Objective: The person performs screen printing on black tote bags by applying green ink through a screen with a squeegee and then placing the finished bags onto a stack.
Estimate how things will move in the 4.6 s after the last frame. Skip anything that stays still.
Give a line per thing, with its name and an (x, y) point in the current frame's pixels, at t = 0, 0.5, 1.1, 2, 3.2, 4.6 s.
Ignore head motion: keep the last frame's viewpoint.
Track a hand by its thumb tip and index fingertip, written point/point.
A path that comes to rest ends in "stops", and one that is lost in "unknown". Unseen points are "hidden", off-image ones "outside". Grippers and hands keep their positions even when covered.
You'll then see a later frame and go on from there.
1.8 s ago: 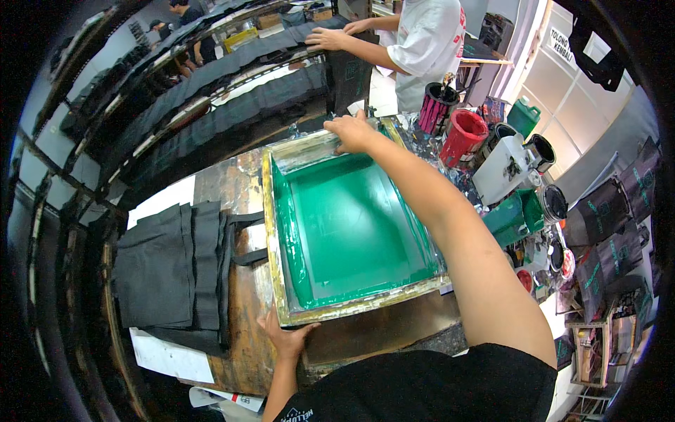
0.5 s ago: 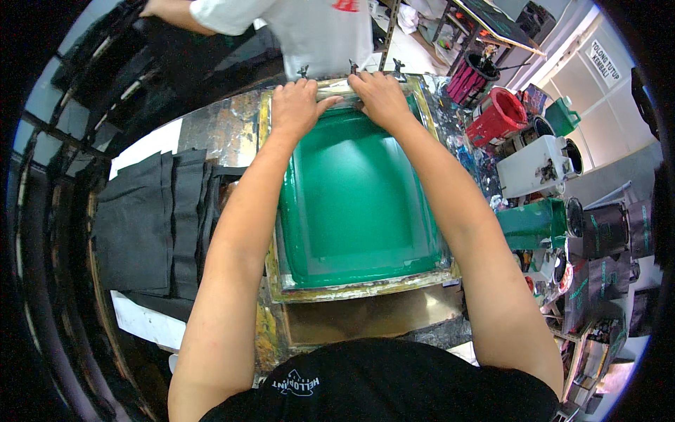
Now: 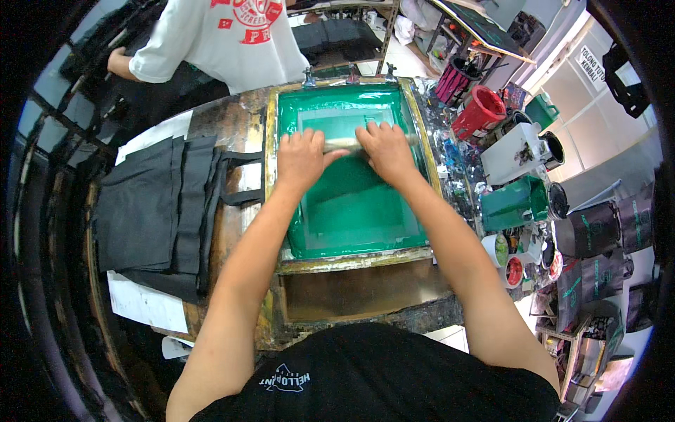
wooden printing screen with green mesh: (350, 177) (350, 177) (356, 167) (383, 156) (386, 111) (369, 94)
wooden squeegee: (346, 145) (360, 230) (361, 242) (368, 219) (379, 51) (368, 32)
black tote bag: hidden hidden hidden hidden (357, 178) (190, 195)
left hand: (344, 154)/(315, 147) (356, 242)/(327, 237) (296, 272)/(256, 237) (275, 253)/(237, 224) (264, 220)/(247, 196) (105, 201)/(101, 180)
right hand: (368, 145)/(361, 135) (385, 231)/(379, 221) (376, 248)/(364, 231) (366, 234)/(368, 204) (332, 52)/(380, 35) (342, 36)/(392, 19)

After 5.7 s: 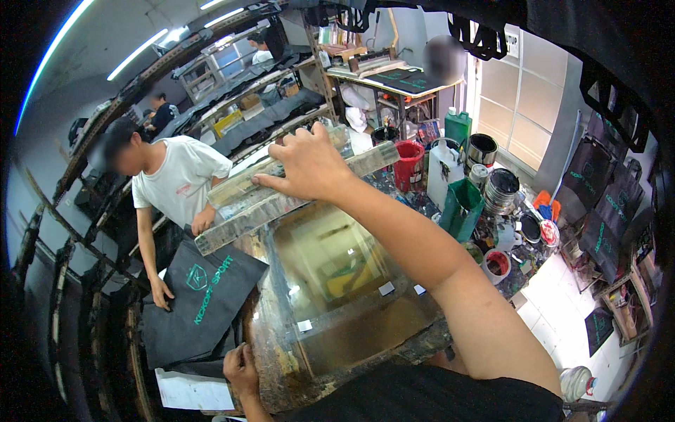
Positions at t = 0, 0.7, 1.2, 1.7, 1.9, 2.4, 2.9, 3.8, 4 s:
wooden printing screen with green mesh: (298, 198) (301, 188) (297, 191) (299, 193) (301, 191) (302, 185) (297, 188) (297, 180) (293, 184)
black tote bag: (181, 313) (181, 313) (176, 317) (172, 316) (169, 319) (206, 303) (290, 275) (328, 257) (323, 260)
left hand: (248, 348)/(247, 347) (225, 349)/(211, 344) (206, 348)/(203, 348) (190, 339)/(192, 342) (177, 339)/(178, 341) (271, 301)/(270, 296) (382, 303)/(363, 275) (402, 308)/(376, 278) (387, 302)/(358, 275)
right hand: (258, 182)/(285, 158) (257, 168)/(284, 144) (258, 169)/(282, 145) (264, 172)/(287, 152) (265, 171)/(287, 151) (266, 167)/(290, 147) (260, 171)/(287, 147) (247, 159)/(285, 147) (252, 165)/(289, 152)

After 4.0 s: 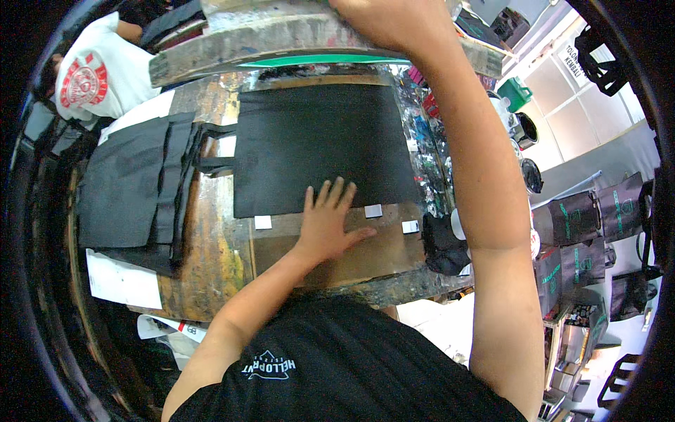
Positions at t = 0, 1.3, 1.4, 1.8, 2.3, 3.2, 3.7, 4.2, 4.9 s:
wooden printing screen with green mesh: (322, 40) (316, 141) (316, 141) (319, 147) (320, 145) (318, 137) stops
wooden squeegee: (322, 6) (333, 191) (328, 182) (322, 107) (312, 69) (312, 68) (312, 89) (320, 161) (319, 202)
left hand: (367, 226)/(345, 181) (281, 244)/(235, 206) (280, 246)/(234, 208) (280, 250)/(233, 209) (280, 253)/(237, 217) (306, 73)/(284, 60) (310, 93)/(282, 89) (321, 172)/(288, 165) (297, 238)/(261, 201)
right hand: outside (359, 204)/(350, 174) (358, 193)/(347, 163) (344, 120)/(333, 91) (324, 80)/(317, 55) (322, 71)/(316, 63) (326, 95)/(322, 80) (339, 162)/(336, 156) (345, 210)/(334, 187)

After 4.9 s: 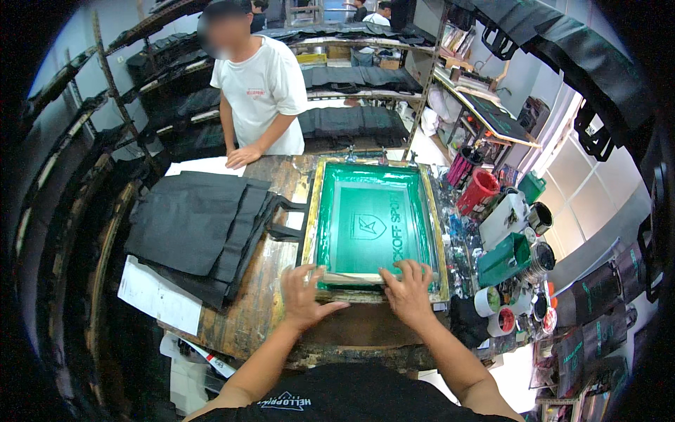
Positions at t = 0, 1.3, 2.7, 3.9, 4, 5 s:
wooden printing screen with green mesh: (374, 224) (387, 181) (392, 173) (392, 173) (392, 173) (389, 160)
wooden squeegee: (369, 279) (393, 144) (393, 133) (397, 133) stops
black tote bag: hidden (374, 236) (262, 205) (259, 110) (259, 110) hidden
black tote bag: (185, 224) (185, 224) (185, 224) (186, 204) (186, 205) (343, 228)
left hand: (346, 304)/(323, 269) (312, 263)/(282, 236) (186, 258)/(170, 246) (170, 235)/(169, 235) (172, 231)/(171, 231) (398, 270)/(392, 254)
right hand: (389, 288)/(384, 267) (390, 151)/(413, 140) (387, 135)/(411, 119) (381, 135)/(403, 120) (382, 135)/(403, 120) (384, 126)/(407, 111)

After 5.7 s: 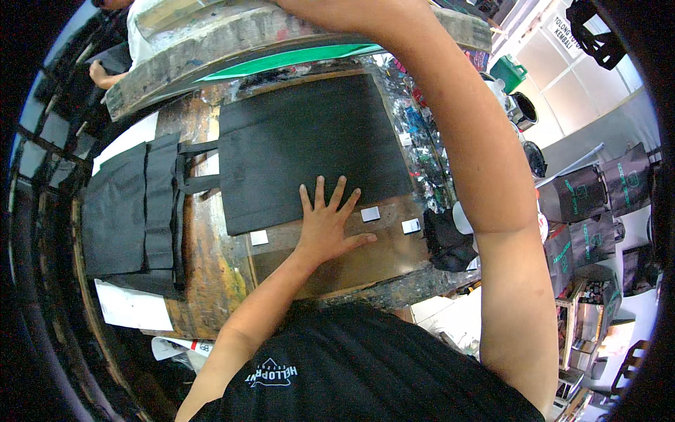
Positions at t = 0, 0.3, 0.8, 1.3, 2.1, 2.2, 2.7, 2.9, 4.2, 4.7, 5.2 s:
wooden printing screen with green mesh: (295, 44) (290, 41) (299, 98) (308, 140) (315, 153) (315, 152) (312, 145) (312, 145) (312, 145) (313, 143) (318, 132)
wooden squeegee: (243, 8) (265, 10) (277, 46) (321, 163) (303, 107) (298, 85) (293, 64) (296, 71) (321, 209) (326, 221) (321, 198)
black tote bag: (311, 153) (311, 157) (293, 181) hidden hidden hidden hidden hidden hidden hidden hidden
left hand: (372, 239)/(356, 190) (377, 244)/(363, 195) (217, 169)/(175, 138) (282, 249)/(230, 217) (283, 264)/(233, 228) (284, 265)/(237, 230) (256, 217)/(218, 173) (276, 93)/(253, 65) (310, 219)/(278, 219) (266, 255)/(234, 230) (250, 248)/(215, 225)
right hand: outside outside (280, 60)/(320, 20) (345, 181)/(336, 146) (323, 115)/(308, 89) (317, 93)/(302, 68) (308, 69)/(297, 49) (309, 69)/(302, 60) (340, 207)/(336, 201) (335, 228)/(330, 211) (305, 220)/(326, 192)

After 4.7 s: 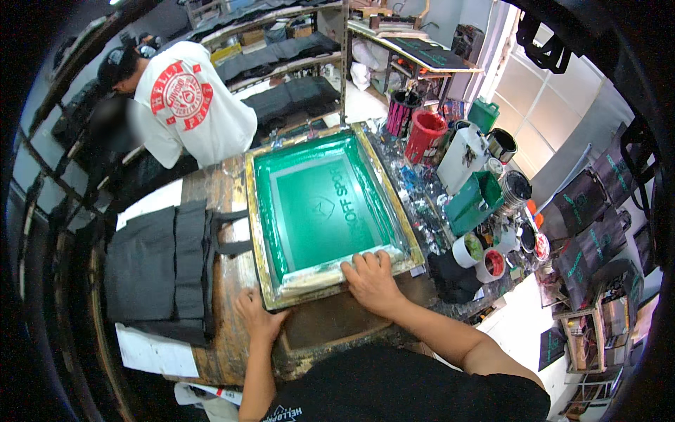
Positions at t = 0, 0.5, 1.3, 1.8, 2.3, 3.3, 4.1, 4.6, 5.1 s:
wooden printing screen with green mesh: (325, 209) (329, 199) (314, 151) (309, 147) (315, 161) (319, 154) (318, 167) (310, 178) (312, 167)
wooden squeegee: (343, 273) (337, 251) (299, 114) (299, 109) (296, 123) (306, 127) (303, 139) (296, 145) (302, 134)
black tote bag: hidden hidden (329, 216) (264, 221) (193, 222) (147, 195) (147, 195) hidden hidden
black tote bag: (141, 266) (141, 266) (141, 266) (141, 266) (141, 266) (134, 279) (135, 269) (137, 272) (156, 263)
left hand: (290, 308)/(260, 287) (277, 299)/(244, 281) (264, 270)/(246, 248) (152, 227)/(152, 210) (135, 257)/(120, 253) (172, 303)/(169, 297) (157, 296)/(154, 298) (147, 303)/(151, 306) (185, 275)/(185, 278)
right hand: (351, 279)/(345, 264) (325, 270)/(340, 246) (269, 118)/(308, 102) (265, 116)/(304, 99) (279, 128)/(316, 109) (306, 133)/(333, 109) (301, 145)/(331, 125) (282, 153)/(316, 129) (275, 143)/(313, 121)

